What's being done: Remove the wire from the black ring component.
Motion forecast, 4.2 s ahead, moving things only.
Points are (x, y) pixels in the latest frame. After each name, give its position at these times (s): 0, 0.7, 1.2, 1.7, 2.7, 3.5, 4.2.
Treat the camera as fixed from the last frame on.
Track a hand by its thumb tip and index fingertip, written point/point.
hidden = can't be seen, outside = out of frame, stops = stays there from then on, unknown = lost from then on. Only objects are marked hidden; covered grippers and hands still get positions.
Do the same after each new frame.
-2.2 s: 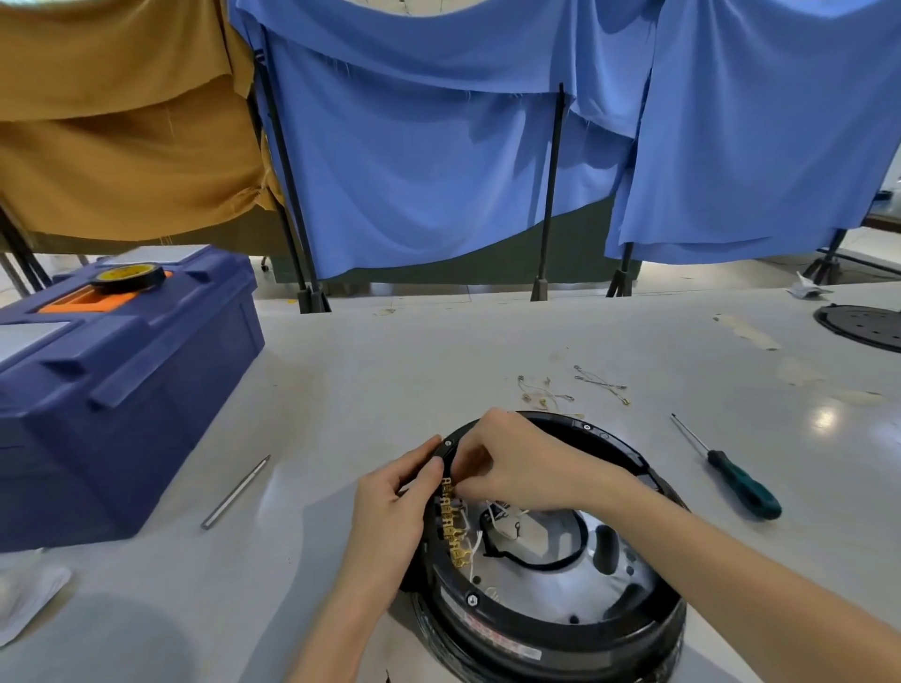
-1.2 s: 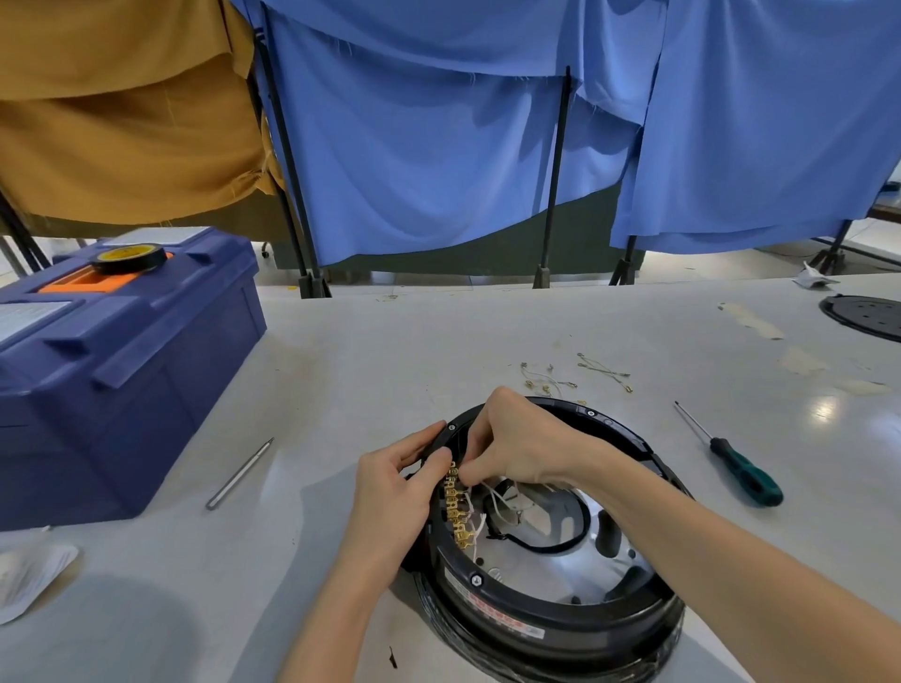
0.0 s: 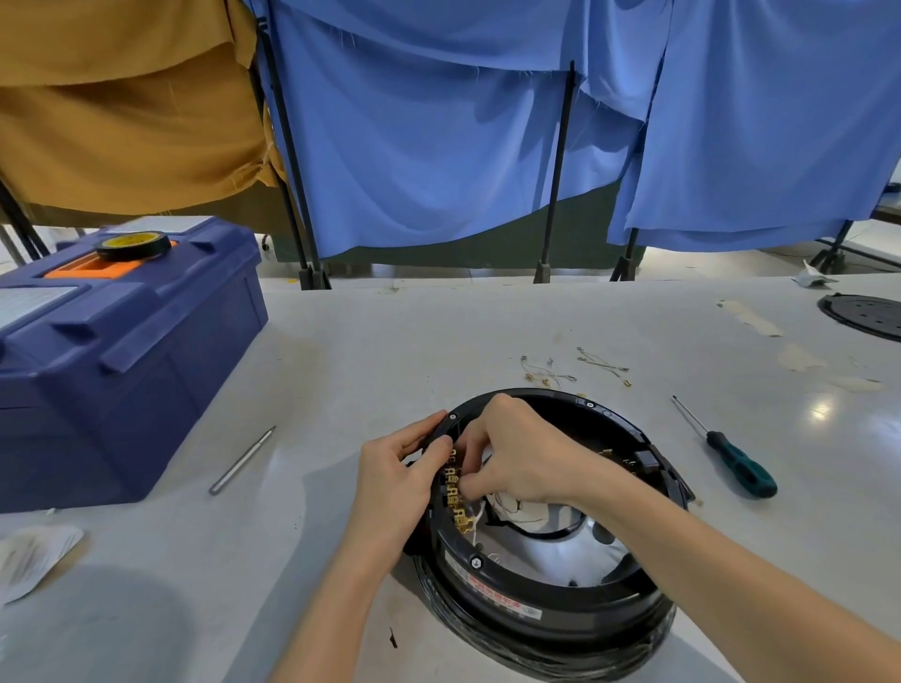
short white wire with brass terminals: (493, 506) (508, 506) (500, 501) (500, 481) (497, 507) (548, 439) (598, 373)
right hand: (465, 489)/(467, 493) (476, 487)/(497, 490) (467, 487)/(461, 465) (464, 501)/(473, 514) (467, 506)/(475, 502) (471, 522)/(485, 529) (566, 313)/(572, 316)

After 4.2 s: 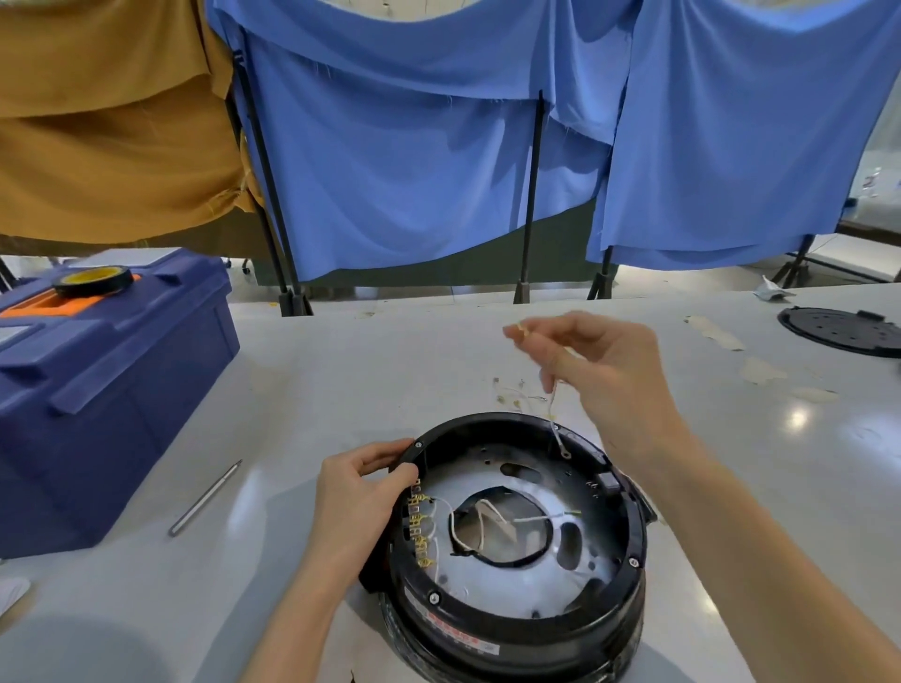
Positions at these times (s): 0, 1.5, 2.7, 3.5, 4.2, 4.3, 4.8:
short white wire with brass terminals: (550, 401) (504, 393) stops
branched white wire bunch with brass terminals: (487, 515) (464, 527) (485, 522) (487, 542) (489, 544) stops
right hand: (516, 343)/(522, 346) (434, 501)/(422, 495) (436, 514)/(442, 510) (427, 532)/(438, 526) (426, 533)/(444, 526) (422, 530)/(441, 523) (422, 538)/(444, 524)

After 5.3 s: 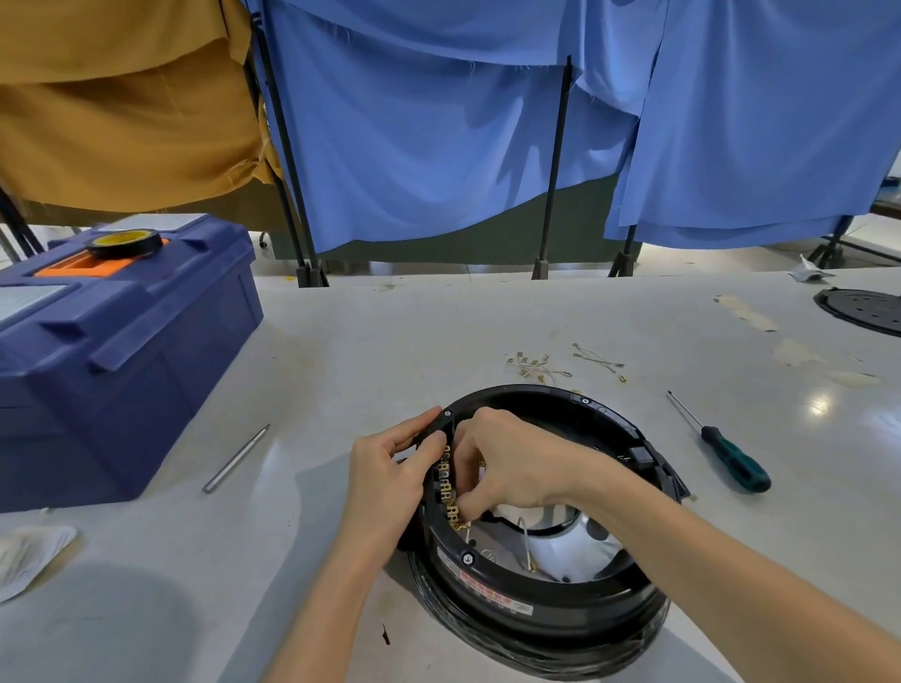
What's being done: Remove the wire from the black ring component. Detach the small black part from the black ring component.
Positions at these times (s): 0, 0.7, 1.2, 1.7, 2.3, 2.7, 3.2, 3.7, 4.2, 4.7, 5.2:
black ring component: (542, 525) (541, 526) (542, 525) (542, 525) (544, 523) (547, 494) (546, 478) (546, 481) (506, 496) (495, 504) (477, 508)
branched white wire bunch with brass terminals: (521, 524) (527, 521) (532, 532) (532, 547) (534, 483) (572, 315) (533, 361) stops
left hand: (440, 436)/(442, 409) (442, 434)/(443, 408) (440, 437)/(441, 408) (442, 436)/(442, 409) (443, 436)/(445, 409) (466, 418)/(462, 388) (453, 429)/(465, 392) (454, 431)/(465, 393) (427, 428)/(436, 397) (600, 435)/(587, 463) (602, 422)/(576, 460)
right hand: (459, 514)/(470, 508) (458, 513)/(476, 501) (466, 533)/(464, 521) (469, 542)/(485, 532) (498, 397)/(508, 405) (595, 317)/(583, 308) (552, 349)/(543, 347) (589, 330)/(569, 330) (561, 392)/(541, 391) (597, 386)/(574, 384) (571, 400)/(578, 443)

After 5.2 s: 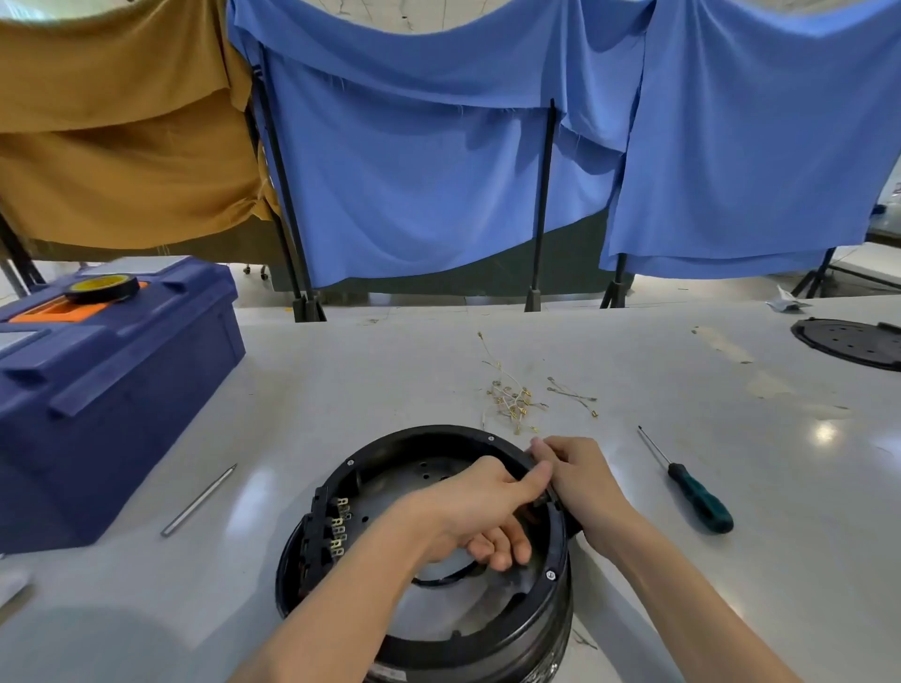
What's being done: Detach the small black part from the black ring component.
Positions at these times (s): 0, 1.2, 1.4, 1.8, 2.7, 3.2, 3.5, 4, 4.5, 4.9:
black ring component: (434, 553) (430, 564) (429, 566) (427, 570) (427, 572) (428, 571) (425, 572) (425, 572) (433, 562) (433, 561)
left hand: (554, 464)/(534, 502) (562, 478)/(522, 504) (559, 471)/(522, 508) (559, 462)/(519, 500) (560, 456)/(515, 485) (569, 475)/(538, 501) (564, 465)/(530, 498) (568, 474)/(535, 499) (539, 487)/(545, 470) (537, 480)/(547, 466)
right hand: (533, 439)/(538, 484) (534, 453)/(573, 477) (524, 444)/(564, 476) (533, 448)/(567, 479) (542, 453)/(569, 475) (540, 456)/(568, 474) (545, 461)/(569, 472) (546, 469)/(570, 476) (552, 467)/(566, 484) (543, 457)/(569, 481)

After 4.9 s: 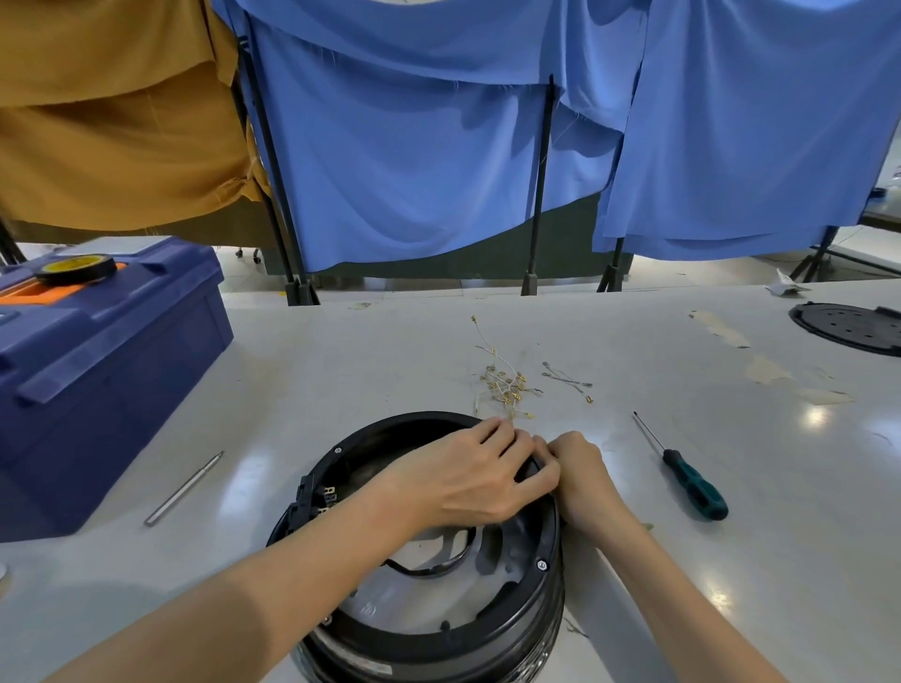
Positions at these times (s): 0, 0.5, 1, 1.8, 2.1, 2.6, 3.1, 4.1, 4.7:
black ring component: (422, 549) (418, 547) (422, 538) (422, 527) (424, 531) (509, 542) (509, 556) (516, 563) (514, 564)
small black power socket: hidden hidden (501, 400) (565, 423) (556, 414) stops
left hand: (530, 466)/(540, 452) (542, 456)/(528, 436) (490, 416)/(512, 356) (372, 439)/(373, 433) (364, 429)/(376, 437) (393, 415)/(418, 430) (390, 479)/(408, 454) (382, 479)/(408, 457) (377, 484)/(405, 466)
right hand: (537, 443)/(562, 467) (546, 454)/(563, 469) (554, 381)/(538, 433) (568, 409)/(574, 431) (584, 381)/(584, 427) (545, 431)/(518, 406) (423, 479)/(434, 479) (426, 471)/(426, 475) (443, 476)/(449, 485)

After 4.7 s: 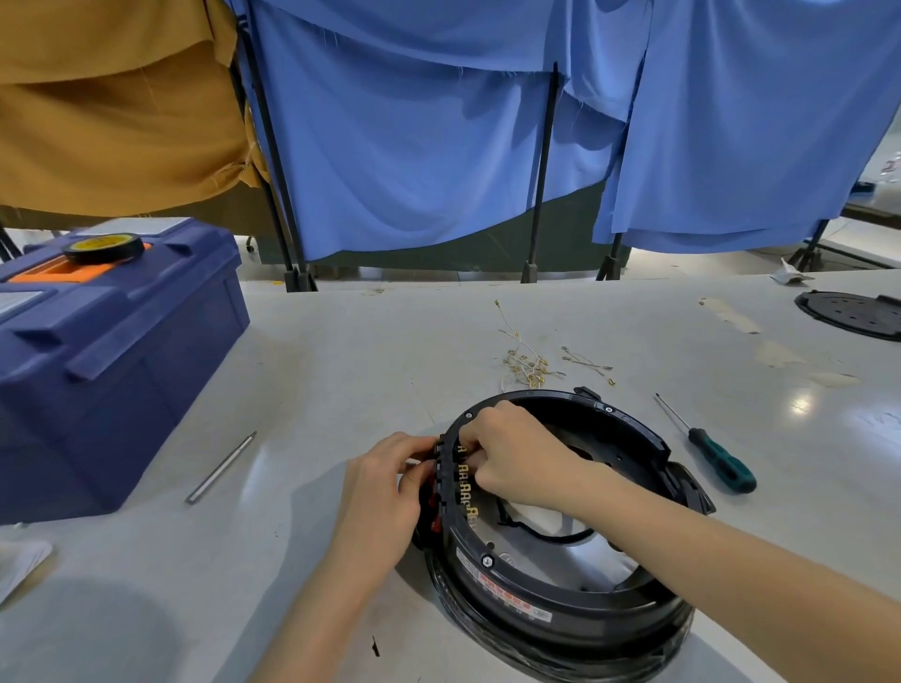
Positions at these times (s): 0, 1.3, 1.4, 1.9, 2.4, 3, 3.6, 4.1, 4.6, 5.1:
black ring component: (566, 532) (564, 530) (565, 531) (564, 532) (564, 524) (564, 506) (507, 505) (510, 500) (508, 539) (506, 545)
small black and red switch: (442, 451) (443, 449) (443, 450) (440, 448) (403, 437) (604, 349) (595, 431) (595, 431) hidden hidden
left hand: (422, 460)/(451, 442) (421, 454)/(445, 437) (420, 454)/(444, 438) (418, 448)/(442, 436) (389, 434)/(411, 427) (461, 448)/(495, 419) (410, 457)/(436, 419) (409, 456)/(437, 419) (374, 432)/(400, 438) (371, 483)/(391, 464)
right hand: (486, 452)/(492, 460) (482, 450)/(473, 459) (482, 452)/(475, 461) (482, 453)/(483, 463) (455, 425)/(475, 431) (610, 343)/(609, 342) (582, 390)/(613, 383) (612, 362)/(601, 346) (424, 483)/(420, 468) (408, 475)/(420, 487)

